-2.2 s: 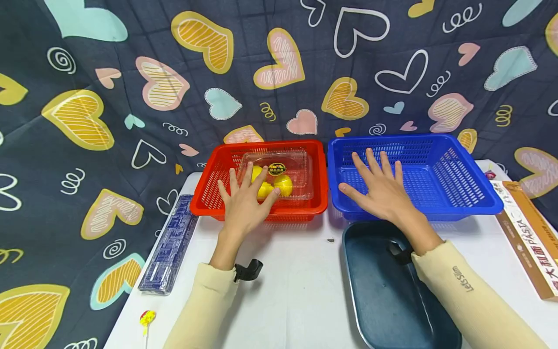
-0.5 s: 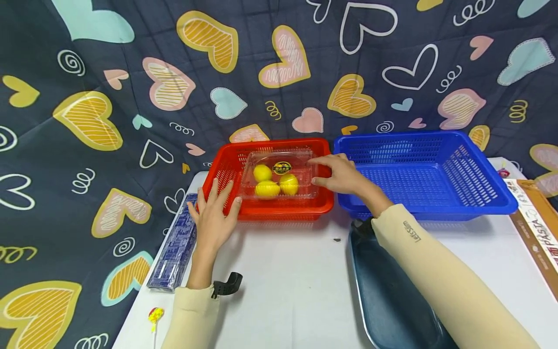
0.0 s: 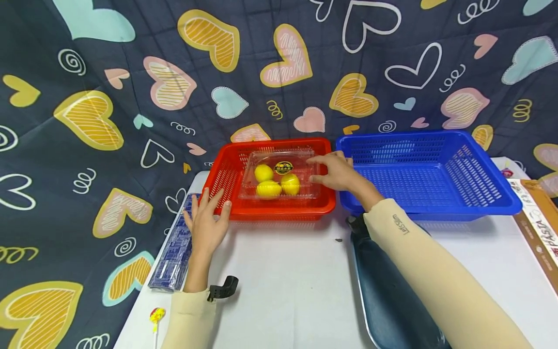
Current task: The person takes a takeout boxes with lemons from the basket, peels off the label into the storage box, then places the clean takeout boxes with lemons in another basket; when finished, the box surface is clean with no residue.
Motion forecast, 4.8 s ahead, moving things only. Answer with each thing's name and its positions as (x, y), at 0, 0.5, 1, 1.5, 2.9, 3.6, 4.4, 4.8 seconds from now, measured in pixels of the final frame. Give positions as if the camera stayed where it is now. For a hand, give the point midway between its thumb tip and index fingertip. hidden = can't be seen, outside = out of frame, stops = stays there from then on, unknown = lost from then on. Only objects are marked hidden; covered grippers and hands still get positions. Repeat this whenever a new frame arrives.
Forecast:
clear plastic takeout box with lemons: (282, 174) (282, 174) (279, 173) (272, 175) (266, 176) (270, 174) (270, 171) (272, 166)
round black and yellow label: (283, 168) (283, 168) (281, 168) (273, 168) (267, 169) (269, 167) (268, 167) (270, 160)
right hand: (305, 170) (304, 172) (302, 173) (293, 171) (286, 170) (288, 163) (287, 154) (291, 148)

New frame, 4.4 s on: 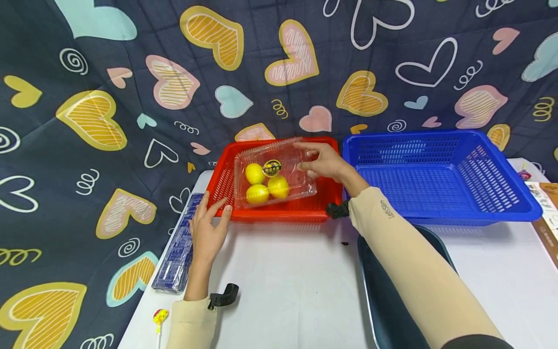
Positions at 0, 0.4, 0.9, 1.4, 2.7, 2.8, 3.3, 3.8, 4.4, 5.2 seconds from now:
clear plastic takeout box with lemons: (275, 173) (277, 167) (288, 161) (302, 159) (306, 247) (305, 253) (305, 264) (300, 266) (297, 266) (294, 267)
round black and yellow label: (272, 168) (275, 161) (285, 155) (302, 155) (306, 248) (305, 256) (303, 266) (298, 261) stops
right hand: (292, 155) (296, 149) (312, 143) (334, 144) (344, 237) (342, 243) (334, 253) (333, 256) (334, 258) (329, 258)

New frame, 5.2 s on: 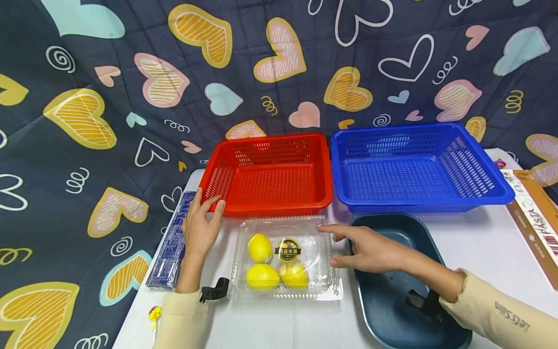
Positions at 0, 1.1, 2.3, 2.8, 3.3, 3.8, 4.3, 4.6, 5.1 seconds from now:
round black and yellow label: (288, 250) (288, 250) (288, 250) (288, 250) (288, 250) (288, 251) (288, 243) (303, 235) (341, 229)
left hand: (217, 200) (222, 201) (263, 248) stops
right hand: (319, 247) (323, 226) (285, 245) (282, 247) (284, 249) (280, 245) (281, 238) (295, 229) (336, 224)

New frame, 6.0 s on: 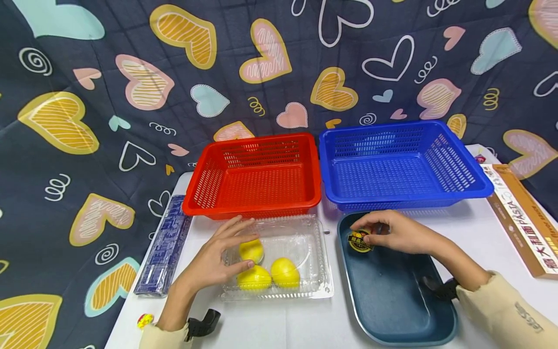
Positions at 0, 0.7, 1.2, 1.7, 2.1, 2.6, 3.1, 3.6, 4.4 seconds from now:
right hand: (355, 236) (355, 246) (357, 249) (364, 240) (387, 216) (438, 178) (460, 167) stops

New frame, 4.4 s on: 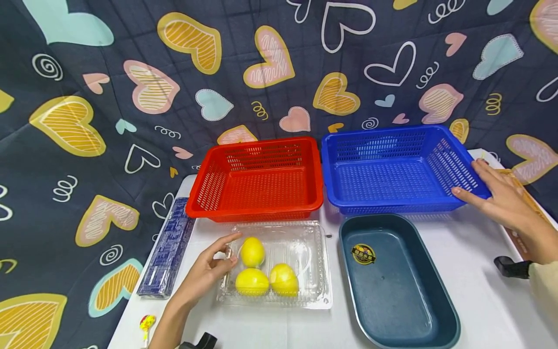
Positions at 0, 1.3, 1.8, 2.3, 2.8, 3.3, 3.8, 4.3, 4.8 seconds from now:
clear plastic takeout box with lemons: (276, 264) (283, 225) (311, 188) (335, 172) (358, 152) (373, 151) (384, 148) (392, 150) (399, 154)
left hand: (236, 247) (234, 208) (263, 172) (288, 160) (313, 144) (332, 142) (343, 139) (356, 137) (366, 138)

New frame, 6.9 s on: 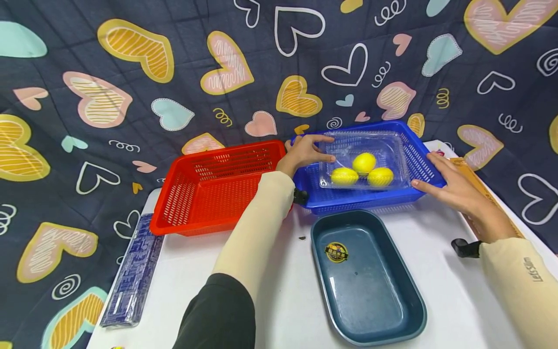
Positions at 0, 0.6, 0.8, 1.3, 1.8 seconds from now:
left hand: (330, 149) (326, 148) (325, 146) (303, 146) (277, 156)

